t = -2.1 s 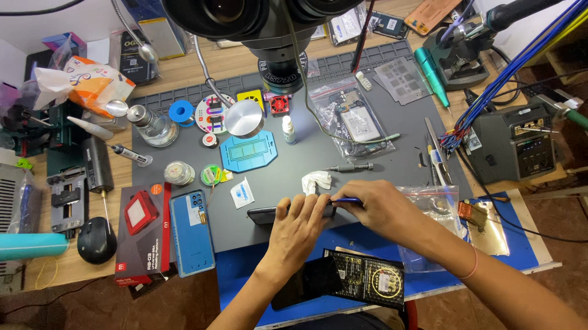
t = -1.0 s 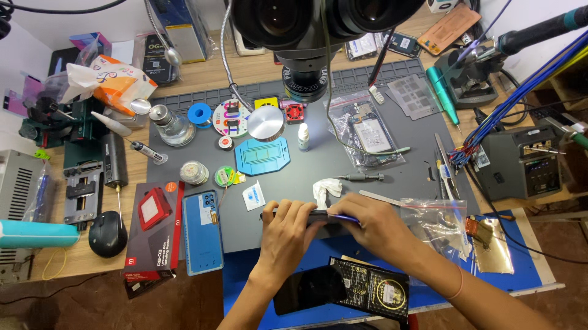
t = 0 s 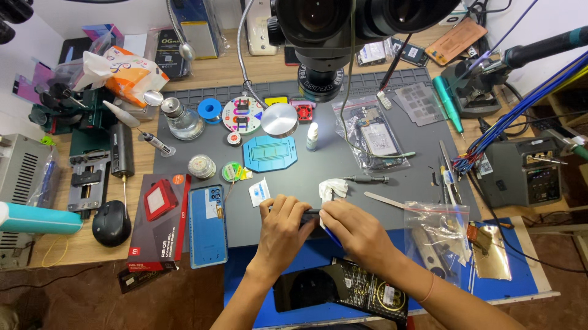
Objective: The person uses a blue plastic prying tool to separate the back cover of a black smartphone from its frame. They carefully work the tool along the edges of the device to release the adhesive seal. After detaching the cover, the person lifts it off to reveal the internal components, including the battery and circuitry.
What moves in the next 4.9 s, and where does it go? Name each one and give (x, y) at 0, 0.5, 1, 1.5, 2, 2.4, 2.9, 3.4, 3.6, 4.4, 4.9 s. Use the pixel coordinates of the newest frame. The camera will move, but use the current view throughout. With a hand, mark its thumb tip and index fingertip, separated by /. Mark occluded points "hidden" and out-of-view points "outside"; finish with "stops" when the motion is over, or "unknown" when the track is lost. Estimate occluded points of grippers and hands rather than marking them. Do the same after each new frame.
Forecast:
blue prying tool: (332, 235) (336, 218) (377, 190) (383, 188) stops
left hand: (315, 215)/(309, 210) (321, 218)/(309, 211) (313, 218)/(304, 202) (321, 245)/(319, 198) (333, 245)/(332, 196) (332, 241)/(333, 198) (329, 247)/(336, 201) (327, 245)/(334, 201) (326, 244)/(334, 201) (328, 248)/(332, 201) (325, 243)/(327, 198)
right hand: (330, 223)/(323, 213) (330, 220)/(326, 215) (377, 182)/(371, 173) (338, 215)/(314, 213) (342, 215)/(323, 208) (341, 215)/(325, 204) (342, 211)/(327, 201) (341, 211)/(321, 204) (339, 207)/(323, 204) (341, 209)/(325, 205) (337, 213)/(323, 208)

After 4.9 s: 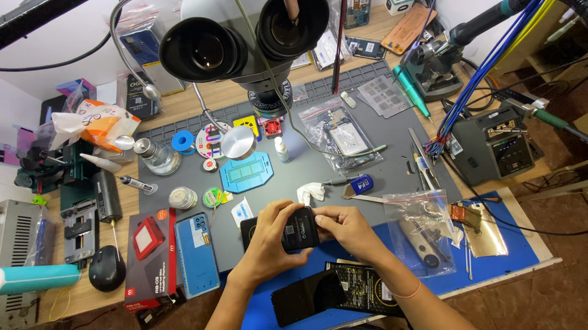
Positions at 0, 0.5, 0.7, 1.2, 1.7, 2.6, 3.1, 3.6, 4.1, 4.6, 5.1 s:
black smartphone: (285, 231) (274, 234) (275, 233) (278, 236) (277, 239) (289, 232) (291, 231) (291, 232) (292, 232) (297, 236) (292, 236)
blue prying tool: (359, 185) (358, 187) (359, 193) (327, 225) (314, 241) (352, 200) (330, 219) hidden hidden hidden hidden
left hand: (309, 251)/(302, 206) (300, 250)/(279, 211) (303, 248)/(280, 210) (309, 241)/(288, 216) (314, 237)/(298, 216) (321, 244)/(312, 209) (318, 249)/(310, 206) (319, 251)/(310, 208) (315, 254)/(311, 204) (321, 257)/(319, 215) (270, 259)/(273, 250)
right hand: (316, 219)/(303, 216) (344, 196)/(366, 179) (344, 196)/(358, 189) (314, 224)/(309, 215) (307, 233)/(308, 225) (340, 208)/(345, 188) (337, 209)/(327, 200) (323, 212)/(308, 207) (326, 214)/(312, 205) (328, 260)/(317, 212) (324, 259)/(312, 215)

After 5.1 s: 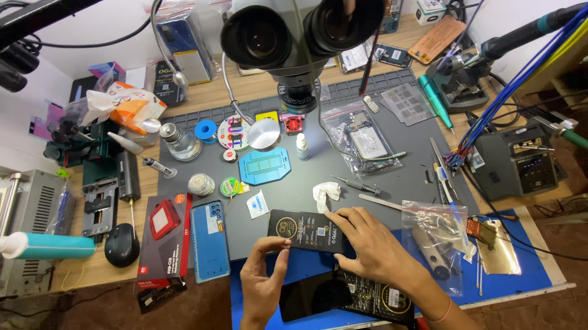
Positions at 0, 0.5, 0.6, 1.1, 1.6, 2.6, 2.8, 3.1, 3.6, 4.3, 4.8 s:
black smartphone: (307, 231) (305, 236) (301, 238) (291, 235) (289, 236) (283, 229) (281, 233) (278, 228) stops
left hand: (284, 250)/(287, 241) (297, 270)/(291, 248) (294, 267)/(286, 249) (280, 248)/(272, 218) (278, 241)/(271, 217) (282, 235)/(278, 216) (281, 232)/(275, 217) (276, 229)/(266, 212) (281, 226)/(276, 213) (281, 225)/(271, 211) (285, 227)/(270, 213)
right hand: (336, 257)/(328, 213) (325, 266)/(328, 221) (320, 272)/(324, 226) (306, 269)/(306, 239) (311, 257)/(311, 233) (304, 254)/(297, 230) (300, 253)/(292, 232) (305, 243)/(293, 224) (311, 235)/(298, 224) (317, 241)/(303, 227) (315, 241)/(307, 232)

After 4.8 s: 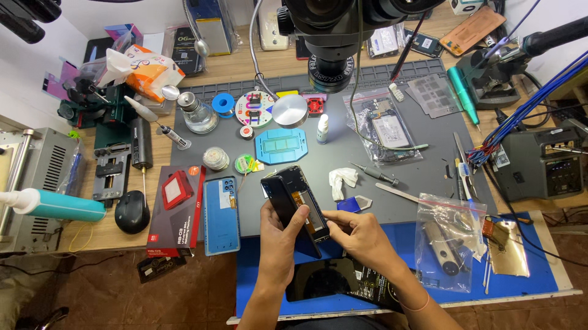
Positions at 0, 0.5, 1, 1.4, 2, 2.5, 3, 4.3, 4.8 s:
black smartphone: (296, 207) (293, 207) (293, 206) (292, 208) (297, 211) (300, 215) (302, 218) (305, 223) (305, 225)
left hand: (303, 208)/(286, 194) (304, 210)/(285, 196) (306, 212)/(285, 195) (307, 214)/(285, 196) (310, 218)/(287, 199) (315, 224)/(292, 203) (317, 229)/(293, 207) (323, 237)/(298, 210) (324, 238)/(298, 210)

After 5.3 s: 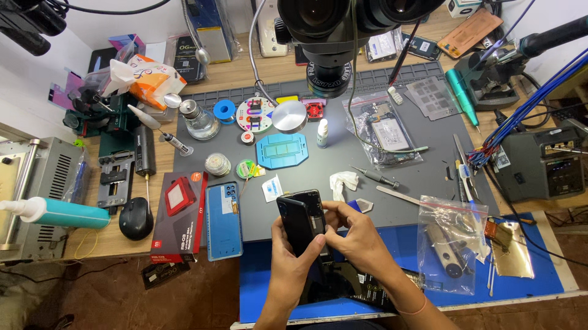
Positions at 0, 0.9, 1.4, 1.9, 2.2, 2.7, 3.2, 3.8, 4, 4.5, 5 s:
black smartphone: (305, 226) (295, 223) (295, 223) (290, 224) stops
left hand: (320, 237)/(296, 215) (308, 230)/(285, 212) (308, 229)/(285, 212) (303, 228)/(280, 213) (301, 228)/(278, 213) (301, 228)/(277, 213) (275, 222)/(281, 212) (273, 219)/(285, 216) (275, 218)/(289, 214) (280, 217)/(293, 209) (284, 220)/(281, 207)
right hand: (326, 231)/(314, 208) (321, 226)/(313, 226) (319, 228)/(311, 210) (316, 229)/(310, 209) (317, 232)/(307, 221) (314, 232)/(306, 215) (323, 239)/(311, 234) (317, 252)/(308, 235) (306, 269)/(304, 234) (305, 271)/(304, 237) (311, 259)/(306, 233)

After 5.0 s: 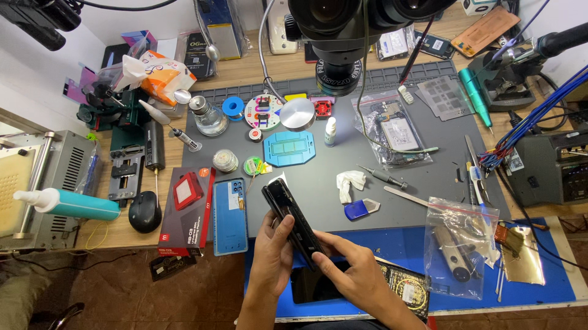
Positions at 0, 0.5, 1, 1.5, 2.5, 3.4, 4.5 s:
black smartphone: (293, 223) (298, 225) (308, 221) (305, 221) (298, 224) (296, 232) (277, 227)
left hand: (290, 218)/(288, 205) (296, 221)/(291, 205) (295, 226)/(303, 207) (287, 228)/(300, 212) (297, 223)/(295, 210) (283, 215)/(287, 203) (263, 219)/(284, 198)
right hand: (316, 257)/(312, 231) (314, 253)/(309, 232) (322, 246)/(321, 229) (325, 245)/(323, 228) (313, 247)/(305, 221) (316, 258)/(304, 237) (316, 259)/(302, 242)

